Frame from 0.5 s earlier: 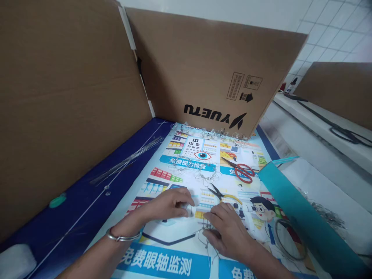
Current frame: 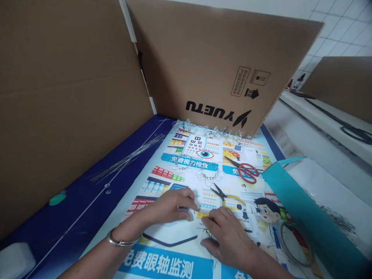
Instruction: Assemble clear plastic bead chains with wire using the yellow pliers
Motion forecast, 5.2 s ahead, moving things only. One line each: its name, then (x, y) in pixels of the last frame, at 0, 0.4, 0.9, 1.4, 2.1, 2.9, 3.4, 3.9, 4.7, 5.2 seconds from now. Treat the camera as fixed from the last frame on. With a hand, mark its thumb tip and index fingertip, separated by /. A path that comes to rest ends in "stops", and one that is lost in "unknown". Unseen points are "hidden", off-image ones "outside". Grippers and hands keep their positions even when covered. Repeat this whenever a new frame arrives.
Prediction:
pile of thin metal wire pins: (203, 240) (203, 240) (203, 240) (213, 242) (218, 249) (227, 252) (231, 254) (226, 253) (232, 256) (232, 256)
left hand: (192, 220)/(200, 210) (195, 221)/(201, 207) (192, 201)/(195, 202) (203, 239)/(202, 242) (209, 235)/(209, 237) (205, 234)/(202, 235) (204, 239)/(206, 242) (199, 232)/(194, 239) (192, 234)/(186, 241) (192, 232)/(188, 236)
right hand: (206, 242)/(202, 222) (204, 241)/(203, 220) (220, 222)/(214, 217) (221, 234)/(219, 238) (223, 240)/(222, 242) (247, 239)/(248, 246) (248, 255)/(248, 248) outside (259, 265)/(264, 274) (258, 277)/(251, 264)

